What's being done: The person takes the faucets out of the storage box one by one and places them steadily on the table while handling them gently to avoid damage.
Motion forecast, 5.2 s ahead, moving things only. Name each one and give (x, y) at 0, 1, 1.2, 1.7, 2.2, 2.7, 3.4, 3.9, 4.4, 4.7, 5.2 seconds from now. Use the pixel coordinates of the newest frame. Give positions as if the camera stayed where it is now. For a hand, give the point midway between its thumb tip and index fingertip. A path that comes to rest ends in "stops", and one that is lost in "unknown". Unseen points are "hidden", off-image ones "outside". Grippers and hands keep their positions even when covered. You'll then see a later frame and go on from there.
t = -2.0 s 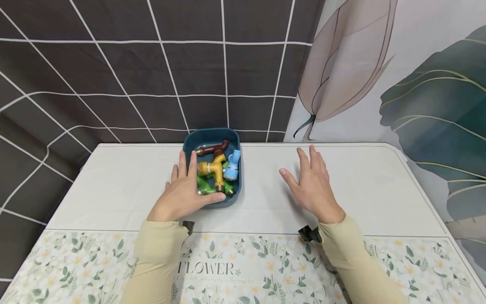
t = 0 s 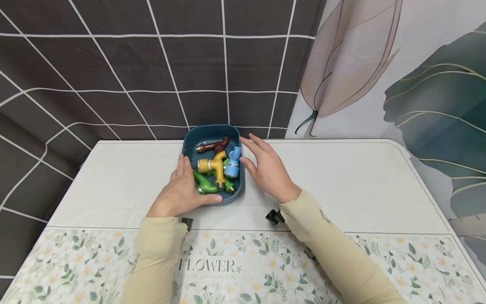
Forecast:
light blue faucet: (234, 162) (234, 162) (232, 163) (232, 163) (232, 160) (232, 155) (240, 148) (253, 142) (260, 141) (263, 141) (263, 147)
right hand: (244, 148) (234, 152) (234, 152) (235, 152) (236, 149) (240, 148) (254, 143) (264, 141) (273, 142) (275, 143) (274, 148)

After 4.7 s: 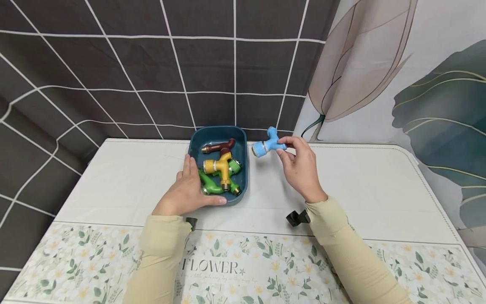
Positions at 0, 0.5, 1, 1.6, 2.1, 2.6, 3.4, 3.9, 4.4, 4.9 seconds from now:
light blue faucet: (270, 144) (270, 149) (267, 154) (266, 158) (265, 160) (265, 161) (267, 163) stops
right hand: (282, 146) (281, 151) (278, 156) (277, 159) (275, 161) (275, 166) (277, 171) (277, 171) (277, 172) (273, 168)

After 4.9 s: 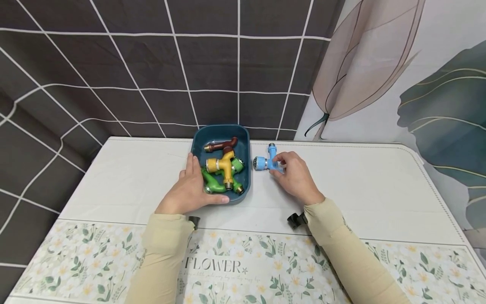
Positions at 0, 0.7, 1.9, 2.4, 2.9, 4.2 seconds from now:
right hand: (276, 167) (262, 162) (235, 171) (228, 176) (223, 177) (227, 177)

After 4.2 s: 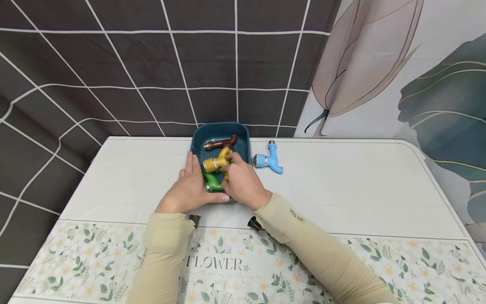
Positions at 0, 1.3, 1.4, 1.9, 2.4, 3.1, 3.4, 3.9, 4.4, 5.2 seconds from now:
yellow faucet: (220, 161) (225, 155) (227, 154) (234, 150) (240, 149) (254, 148) (261, 146) (272, 145) (280, 145) (288, 146)
right hand: (227, 175) (234, 166) (237, 165) (247, 162) (254, 161) (267, 159) (275, 158) (286, 156) (294, 157) (303, 159)

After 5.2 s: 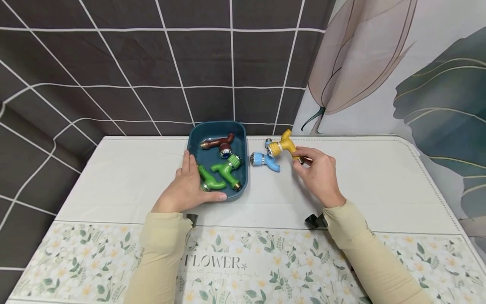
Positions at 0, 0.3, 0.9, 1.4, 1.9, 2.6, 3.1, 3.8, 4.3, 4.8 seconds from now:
yellow faucet: (285, 144) (287, 145) (290, 146) (291, 148) stops

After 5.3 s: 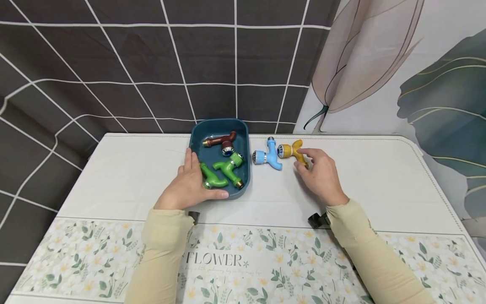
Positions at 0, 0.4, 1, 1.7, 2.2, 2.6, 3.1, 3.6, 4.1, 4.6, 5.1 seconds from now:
right hand: (302, 157) (299, 158) (294, 157) (285, 156) (275, 156) (266, 157) (255, 160) (241, 164) (231, 167) (227, 171) (225, 174)

